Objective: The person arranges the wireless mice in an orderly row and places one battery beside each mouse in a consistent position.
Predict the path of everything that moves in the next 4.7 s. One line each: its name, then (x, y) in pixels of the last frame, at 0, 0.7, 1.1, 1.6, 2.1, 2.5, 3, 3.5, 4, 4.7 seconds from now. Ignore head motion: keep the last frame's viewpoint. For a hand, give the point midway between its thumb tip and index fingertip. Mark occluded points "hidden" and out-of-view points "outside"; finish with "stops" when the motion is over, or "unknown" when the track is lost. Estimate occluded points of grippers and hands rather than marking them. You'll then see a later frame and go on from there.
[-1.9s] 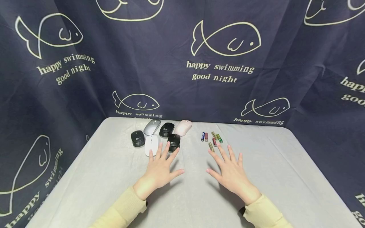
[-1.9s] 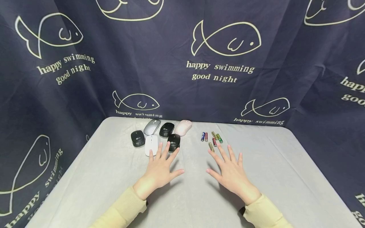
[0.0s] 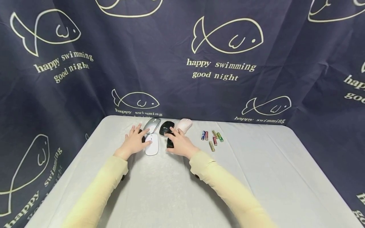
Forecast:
black wireless mouse: (172, 141) (173, 142) (176, 144) (187, 145) (202, 144) (216, 148) (225, 155) (227, 160) stops
right hand: (168, 142) (170, 146) (174, 149) (184, 149) (200, 150) (214, 153) (224, 160) (225, 166) (225, 167) (223, 162)

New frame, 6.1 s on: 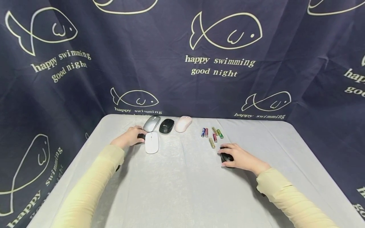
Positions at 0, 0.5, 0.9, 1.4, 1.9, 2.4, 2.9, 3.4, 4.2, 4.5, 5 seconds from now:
black wireless mouse: (139, 135) (137, 134) (138, 132) (146, 130) (161, 134) (173, 138) (187, 144) (196, 150) (203, 153) stops
left hand: (148, 138) (146, 137) (147, 133) (155, 132) (170, 137) (183, 142) (196, 149) (206, 155) (212, 158) stops

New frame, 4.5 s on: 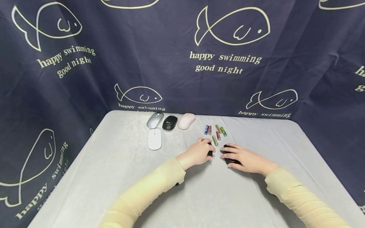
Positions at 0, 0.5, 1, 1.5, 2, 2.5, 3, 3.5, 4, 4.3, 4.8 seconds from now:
left hand: (218, 156) (217, 156) (217, 156) (214, 153) (198, 145) (179, 136) (166, 136) stops

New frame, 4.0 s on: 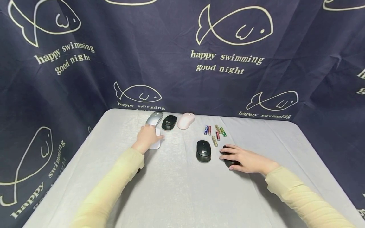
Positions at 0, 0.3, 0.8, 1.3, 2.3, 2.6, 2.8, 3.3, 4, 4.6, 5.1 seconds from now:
white wireless mouse: (155, 139) (155, 139) (155, 139) (155, 140) (162, 140) (168, 139) (172, 140) (179, 142) (181, 148) stops
left hand: (162, 134) (162, 136) (162, 136) (162, 136) (169, 134) (175, 134) (179, 134) (186, 137) (189, 142) stops

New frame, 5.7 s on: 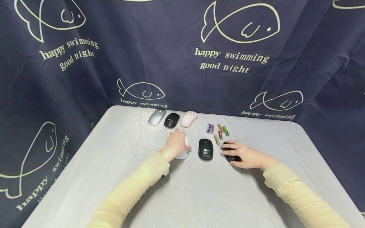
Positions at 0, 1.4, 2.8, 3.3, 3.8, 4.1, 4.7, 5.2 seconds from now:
pink wireless mouse: (189, 119) (190, 118) (190, 118) (190, 119) (190, 118) (190, 118) (190, 114) (189, 112)
left hand: (191, 143) (193, 119) (197, 117) (197, 117) (197, 118) (198, 117) (197, 112) (195, 111)

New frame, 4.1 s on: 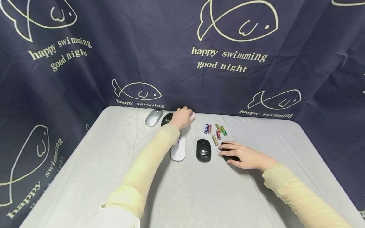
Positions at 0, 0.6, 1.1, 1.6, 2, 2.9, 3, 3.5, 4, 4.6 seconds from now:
pink wireless mouse: (188, 118) (187, 114) (186, 112) (186, 116) (182, 121) (174, 136) (172, 139) (171, 152) (171, 163) (176, 172)
left hand: (195, 117) (194, 112) (193, 112) (193, 116) (189, 122) (180, 139) (179, 141) (178, 154) (179, 165) (182, 174)

